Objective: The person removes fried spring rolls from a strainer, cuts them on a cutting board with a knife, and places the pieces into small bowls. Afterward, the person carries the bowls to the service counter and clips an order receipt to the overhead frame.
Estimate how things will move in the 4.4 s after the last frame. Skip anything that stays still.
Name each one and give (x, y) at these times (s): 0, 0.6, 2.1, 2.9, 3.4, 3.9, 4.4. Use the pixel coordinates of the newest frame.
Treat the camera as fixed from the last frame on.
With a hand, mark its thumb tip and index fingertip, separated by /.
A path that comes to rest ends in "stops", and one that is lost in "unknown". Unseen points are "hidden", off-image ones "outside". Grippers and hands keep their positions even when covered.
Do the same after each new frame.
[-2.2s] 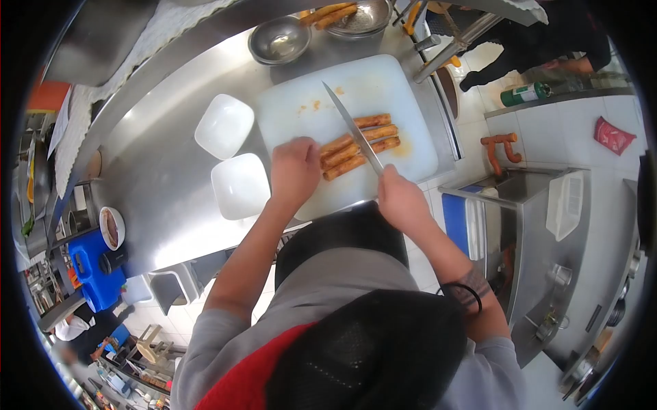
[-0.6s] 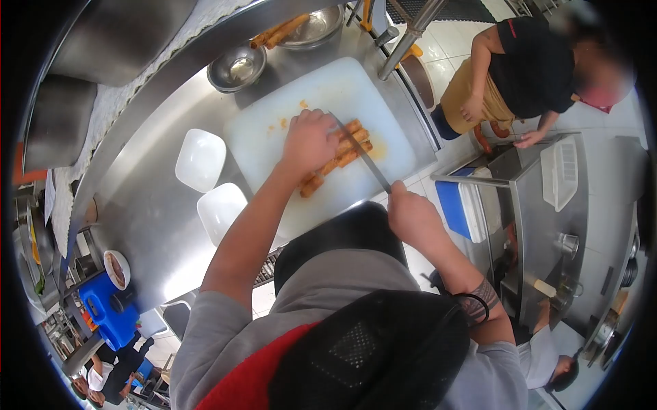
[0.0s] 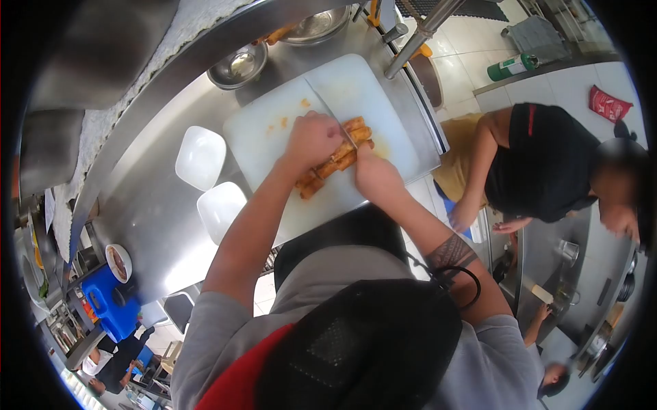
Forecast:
long knife with yellow handle: (343, 129) (437, 129) (435, 101) stops
bunch of fried spring rolls: (335, 157) (327, 162) (324, 158) (225, 217) stops
left hand: (333, 134)/(332, 132) (278, 176)/(278, 164) (295, 189)/(282, 167) (216, 234)/(201, 211) (180, 195)/(184, 167) (213, 195)/(196, 171) (327, 183)/(313, 150)
right hand: (366, 165)/(368, 157) (457, 154)/(456, 152) (363, 146)/(352, 124) (242, 220)/(221, 200) (281, 215)/(261, 187) (354, 182)/(341, 147) (357, 169)/(336, 140)

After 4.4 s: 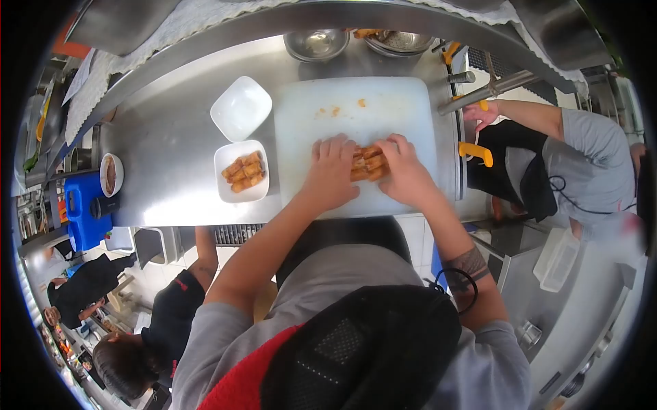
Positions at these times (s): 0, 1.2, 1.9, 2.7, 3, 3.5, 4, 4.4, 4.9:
bunch of fried spring rolls: (370, 34) (370, 34) (370, 34) (370, 34) (370, 34) (374, 68) (377, 106) (379, 138) (367, 154)
left hand: (354, 183)/(356, 147) (227, 186)/(224, 167) (344, 158)/(346, 143) (206, 199)/(202, 184) (287, 214)/(295, 194) (371, 61)/(380, 28) (378, 51)/(378, 37) (371, 148)/(376, 125) (340, 14)/(334, 7)
right hand: (386, 181)/(380, 147) (252, 182)/(243, 159) (380, 161)/(374, 144) (267, 187)/(262, 170) (322, 162)/(294, 167) (478, 180)/(486, 173) (482, 141)/(489, 135) (480, 134)/(477, 138) (480, 146)/(473, 150)

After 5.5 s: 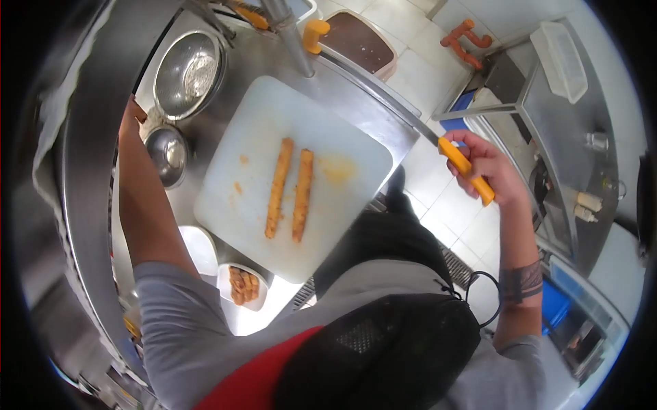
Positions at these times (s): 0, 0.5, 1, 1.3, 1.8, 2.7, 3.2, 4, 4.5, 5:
long knife with yellow handle: (431, 136) (394, 156) (320, 167) (332, 157) (316, 157) (308, 212) (308, 221) (310, 213) (313, 226) (322, 226)
bunch of fried spring rolls: (291, 192) (278, 191) (277, 188) (299, 192) (296, 195) (298, 195) (296, 195) (294, 199) (297, 196) (297, 192)
left hand: (138, 99)/(135, 108) (250, 200)/(230, 189) (304, 209)/(248, 186) (317, 222)/(275, 188) (305, 228)/(242, 219) (304, 239)/(257, 212) (286, 247)/(270, 240) (288, 237)/(245, 236) (297, 231)/(273, 217) (294, 227)/(275, 215)
right hand: (473, 177)/(446, 140) (418, 186)/(408, 169) (354, 191)/(347, 171) (366, 186)/(371, 176) (348, 188)/(357, 179) (353, 232)/(362, 226) (353, 247)/(362, 241) (357, 243)/(369, 239) (358, 249)/(367, 244) (373, 252)/(377, 244)

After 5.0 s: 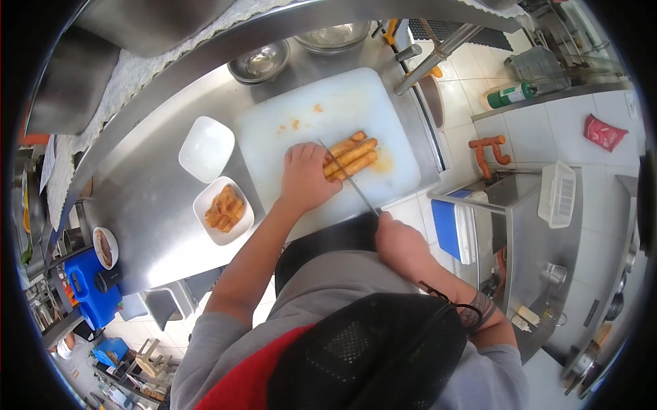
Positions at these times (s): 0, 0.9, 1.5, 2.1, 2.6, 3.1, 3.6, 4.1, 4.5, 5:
long knife with yellow handle: (358, 191) (334, 189) (312, 163) (386, 181) (353, 135) (448, 160) (441, 126) stops
bunch of fried spring rolls: (341, 161) (337, 164) (339, 161) (350, 156) (353, 146) (338, 160) (330, 162) (329, 157) (322, 160) (208, 148)
left hand: (334, 179)/(327, 160) (315, 191)/(304, 165) (317, 191)/(304, 164) (354, 165)/(346, 141) (352, 170)/(343, 138) (314, 196)/(298, 161) (301, 202)/(284, 172) (305, 182)/(288, 161) (247, 165)/(227, 147) (203, 170)/(188, 147)
right hand: (386, 232)/(390, 229) (364, 223)/(369, 219) (337, 196)/(340, 191) (406, 215)/(411, 210) (377, 168)/(378, 165) (460, 178)/(464, 179) (398, 143)/(375, 109) (368, 144)/(349, 125) (292, 120)/(274, 107) (216, 155)/(202, 140)

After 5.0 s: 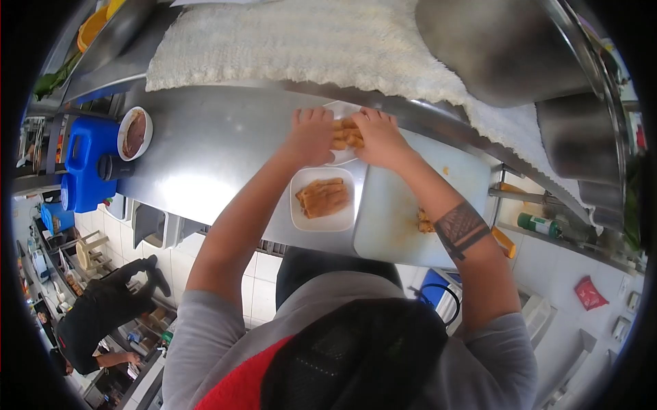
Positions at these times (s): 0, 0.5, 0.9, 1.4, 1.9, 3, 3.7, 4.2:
left hand: (328, 150)/(328, 118) (334, 147)/(334, 121) (408, 224)/(419, 210) (423, 245)/(432, 224) (363, 184)/(372, 158) (407, 193)/(412, 180) (280, 169)/(276, 157) (262, 245)/(259, 238)
right hand: (358, 151)/(353, 126) (378, 149)/(376, 138) (458, 229)/(458, 215) (446, 248)/(450, 230) (392, 186)/(394, 159) (436, 199)/(436, 188) (417, 179)/(419, 168) (446, 176)/(447, 172)

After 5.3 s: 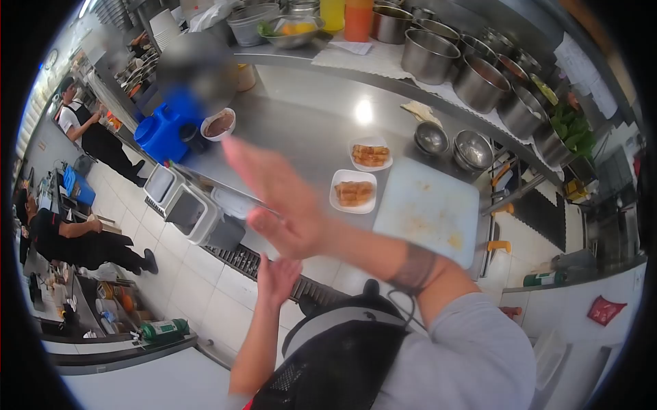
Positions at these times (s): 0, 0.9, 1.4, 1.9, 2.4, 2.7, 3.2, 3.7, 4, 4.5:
white square bowl: (353, 192) (352, 190) (324, 201) (182, 274) (121, 296) (100, 308) (84, 315) (80, 322) (80, 328) (77, 326)
white square bowl: (371, 154) (369, 152) (359, 148) (280, 170) (150, 225) (114, 254) (91, 280) (82, 298) (84, 309) (84, 315)
bunch of fried spring rolls: (353, 193) (353, 190) (324, 201) (181, 275) (121, 297) (101, 308) (84, 315) (81, 322) stops
bunch of fried spring rolls: (371, 155) (369, 154) (359, 150) (281, 171) (150, 224) (114, 254) (91, 280) (82, 298) (84, 309) (85, 315)
left hand: (257, 255)/(282, 251) (335, 200)/(330, 208) (309, 221)/(314, 228) (191, 297)/(196, 299) (133, 310)/(136, 312) (111, 317)/(113, 317) (92, 317)/(93, 316) (86, 323)/(86, 322) (85, 329)/(85, 328) (80, 328)/(82, 327)
right hand: (250, 230)/(227, 189) (389, 167)/(390, 171) (374, 161)/(375, 163) (299, 179)/(299, 182) (156, 219)/(157, 221) (115, 243)/(117, 246) (88, 269)/(89, 271) (79, 287)/(81, 287) (81, 298)/(83, 298) (81, 304)/(83, 304)

